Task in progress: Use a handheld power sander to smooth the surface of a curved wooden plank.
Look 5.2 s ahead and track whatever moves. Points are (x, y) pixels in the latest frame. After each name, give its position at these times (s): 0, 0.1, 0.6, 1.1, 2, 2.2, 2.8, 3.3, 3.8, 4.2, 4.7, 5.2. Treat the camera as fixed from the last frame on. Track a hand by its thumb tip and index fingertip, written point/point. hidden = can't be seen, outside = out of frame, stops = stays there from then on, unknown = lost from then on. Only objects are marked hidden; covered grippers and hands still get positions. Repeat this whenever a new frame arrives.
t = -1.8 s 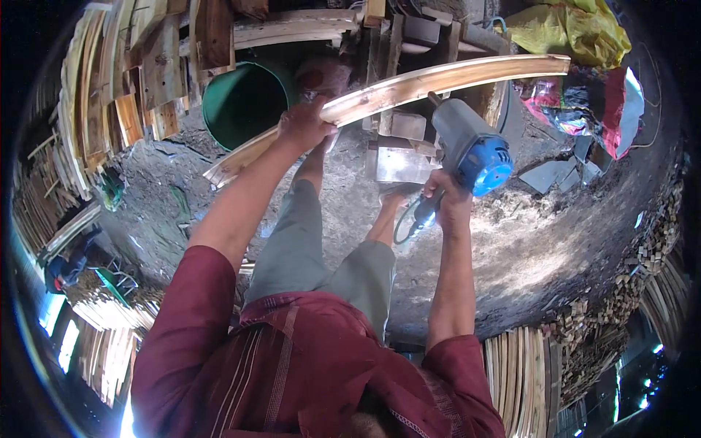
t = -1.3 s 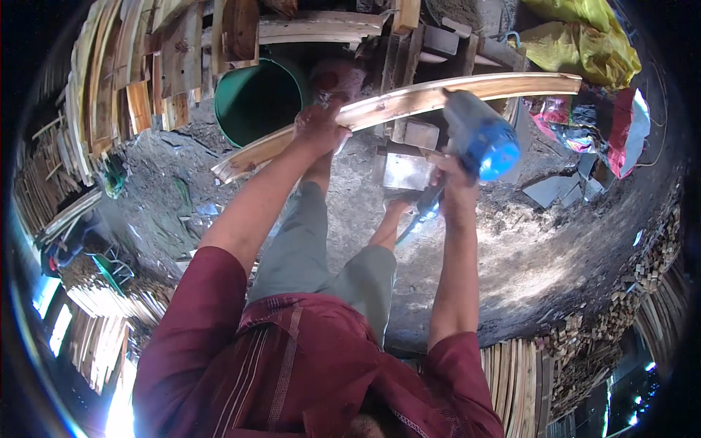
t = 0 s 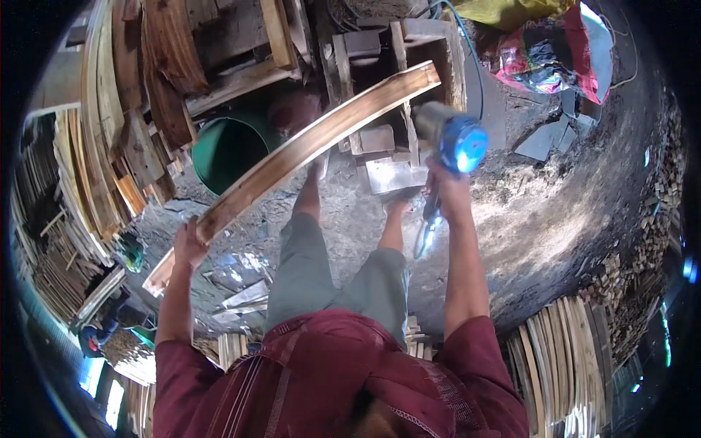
blue and gray pneumatic gun tool: (451, 138) (468, 128) (478, 103) (492, 88) (480, 71) (495, 72) (435, 132) stops
pale-edged wooden plank: (290, 155) (293, 156) (290, 161) (291, 161) (293, 161) (291, 162) (304, 177) (324, 306) (401, 330) (432, 345) (189, 406) (286, 207)
left hand: (201, 242)/(195, 216) (205, 239)/(198, 211) (209, 242)/(200, 213) (208, 245)/(200, 216) (208, 243)/(201, 214) (207, 243)/(201, 214) (240, 283)/(238, 247) (250, 317)/(247, 298) (376, 356)/(400, 363) (406, 391)/(412, 365) (230, 398)/(179, 389) (266, 260)/(240, 217)
right hand: (430, 163)/(433, 163) (442, 147)/(443, 150) (454, 119)/(455, 123) (473, 111)/(474, 116) (469, 89)/(466, 95) (482, 95)/(483, 101) (406, 193)/(415, 181) (380, 302)/(400, 284) (434, 341)/(440, 334) (450, 369)/(461, 363) (367, 360)/(371, 348) (402, 263)/(410, 247)

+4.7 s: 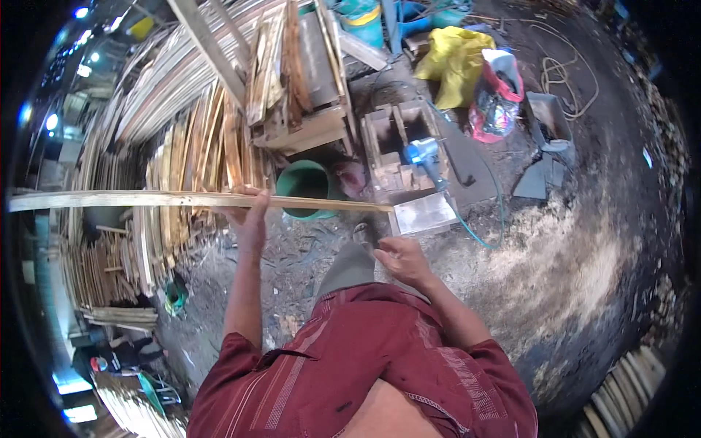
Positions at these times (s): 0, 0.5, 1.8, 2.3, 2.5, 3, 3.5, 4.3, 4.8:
blue and gray pneumatic gun tool: (422, 153) (422, 153) (440, 128) (436, 126) (437, 116) (430, 113) (426, 152) stops
pale-edged wooden plank: (225, 199) (339, 186) (337, 206) (336, 207) (336, 206) (338, 205) (342, 211) (381, 169) (387, 303)
left hand: (264, 195)/(234, 183) (316, 207)/(309, 178) (309, 213)/(314, 189) (309, 214)/(314, 189) (308, 214)/(313, 189) (309, 212)/(314, 188) (313, 220)/(313, 205) (336, 234)/(317, 208) (402, 369)/(380, 366)
right hand: (377, 255)/(381, 243) (407, 209)/(414, 208) (431, 150)/(432, 154) (429, 143)/(429, 148) (432, 137)/(433, 142) (428, 131)/(427, 135) (429, 173)/(444, 164) (424, 105)/(412, 111) (378, 253)/(374, 250)

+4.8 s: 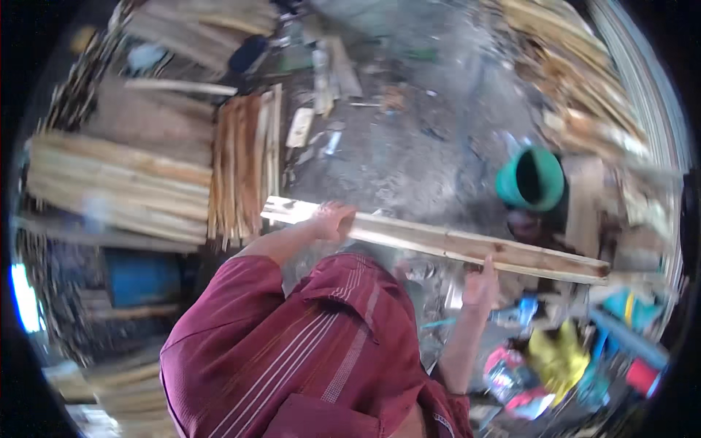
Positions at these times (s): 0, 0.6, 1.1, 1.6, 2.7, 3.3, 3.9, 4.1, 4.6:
pale-edged wooden plank: (427, 239) (243, 206) (237, 149) (272, 153) hidden hidden hidden hidden hidden
reddish-brown wooden plank: hidden hidden hidden hidden (633, 269) (658, 266) (619, 261) (608, 243) (580, 254)
left hand: (344, 231)/(354, 207) (233, 248)/(232, 243) (238, 185)/(240, 184) (284, 203)/(286, 196) (477, 130)/(474, 127) (499, 163)/(494, 159) (597, 264)/(590, 261) (590, 249)/(591, 247) (531, 207)/(558, 192)
right hand: (488, 257)/(489, 251) (329, 226)/(342, 218) (359, 226)/(369, 224) (382, 308)/(380, 314) (585, 274)/(580, 284) (635, 282)/(632, 284) (562, 241)/(565, 250) (517, 282)/(523, 285) (542, 332)/(537, 323)

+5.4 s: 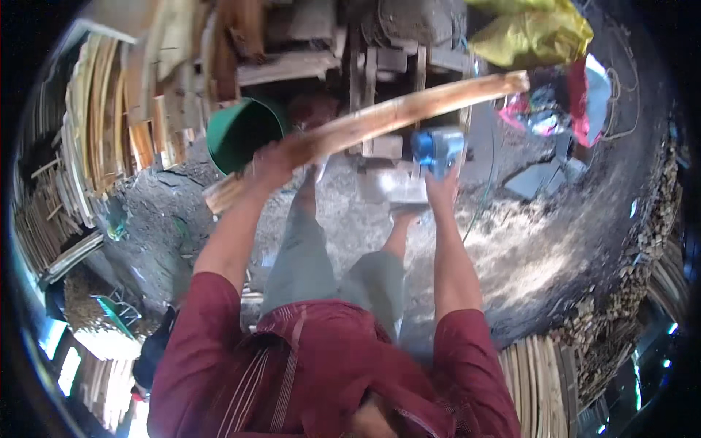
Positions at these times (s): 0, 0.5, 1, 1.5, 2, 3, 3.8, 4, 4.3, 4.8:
blue and gray pneumatic gun tool: (439, 149) (438, 144) (449, 158) (448, 146) (449, 143) (418, 175) (476, 128) (475, 121) (480, 123) (438, 146)
reddish-brown wooden plank: (350, 129) (350, 129) (355, 131) (355, 131) (357, 131) (350, 135) (293, 161) (294, 160) (296, 163) (307, 187)
left hand: (288, 172)/(288, 141) (304, 165)/(300, 130) (309, 167)/(307, 133) (309, 164)/(307, 133) (308, 165)/(307, 132) (274, 187)/(272, 161) (203, 223)/(199, 195) (205, 221)/(200, 195) (208, 224)/(203, 198) (225, 252)/(224, 229)
right hand: (426, 171)/(446, 163) (432, 176)/(460, 156) (420, 185)/(423, 182) (419, 173)/(424, 170) (422, 166)/(422, 172) (404, 201)/(408, 198) (451, 143)/(452, 148) (452, 135)/(453, 142) (454, 142)/(455, 148) (421, 163)/(444, 148)

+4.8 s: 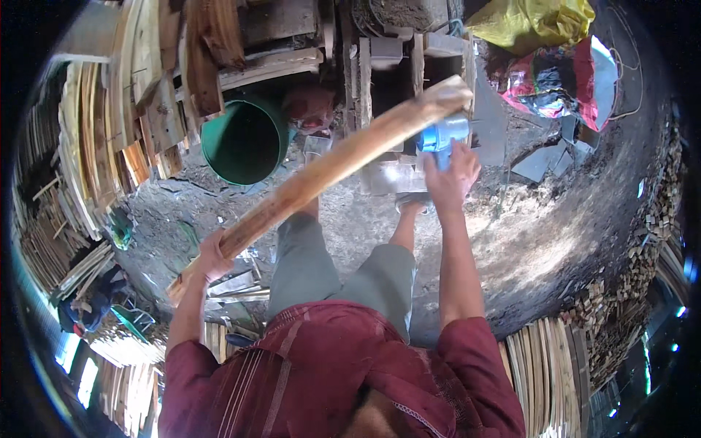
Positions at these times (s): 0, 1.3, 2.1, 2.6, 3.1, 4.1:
blue and gray pneumatic gun tool: (444, 137) (442, 135) (493, 107) (494, 103) (492, 97) (494, 87)
reddish-brown wooden plank: (307, 184) (298, 159) (282, 160) (276, 154) (279, 157) (283, 156)
left hand: (228, 258)/(225, 234) (247, 215)/(240, 182) (229, 217)/(226, 186) (225, 211)/(221, 180) (230, 213)/(227, 182) (235, 217)/(231, 185)
right hand: (426, 157)/(450, 140) (433, 171)/(460, 148) (466, 132)/(461, 139) (478, 115)/(465, 112) (463, 116)/(463, 123) (467, 99)/(466, 103)

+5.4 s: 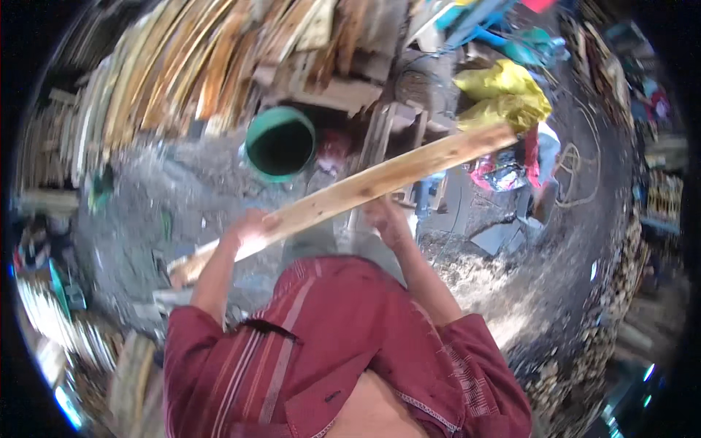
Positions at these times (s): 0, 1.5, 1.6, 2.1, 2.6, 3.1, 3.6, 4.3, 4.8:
reddish-brown wooden plank: (323, 205) (279, 407) (269, 406) (269, 406) hidden hidden hidden hidden hidden
knotty golden wooden plank: hidden hidden hidden hidden outside outside outside (395, 135) (458, 123)
left hand: (282, 220)/(274, 222) outside (279, 435)/(280, 437) (311, 373)/(310, 369) (295, 318)/(291, 309) (259, 230)/(256, 225) (242, 206)/(242, 205) (380, 78)/(409, 115) (486, 148)/(491, 160)
right hand: (383, 197)/(374, 196) (286, 393)/(281, 383) (290, 385)/(284, 375) (388, 335)/(394, 328) (403, 289)/(407, 285) (322, 125)/(323, 125) (307, 71)/(309, 71) (403, 300)/(414, 285) (424, 296)/(434, 284)

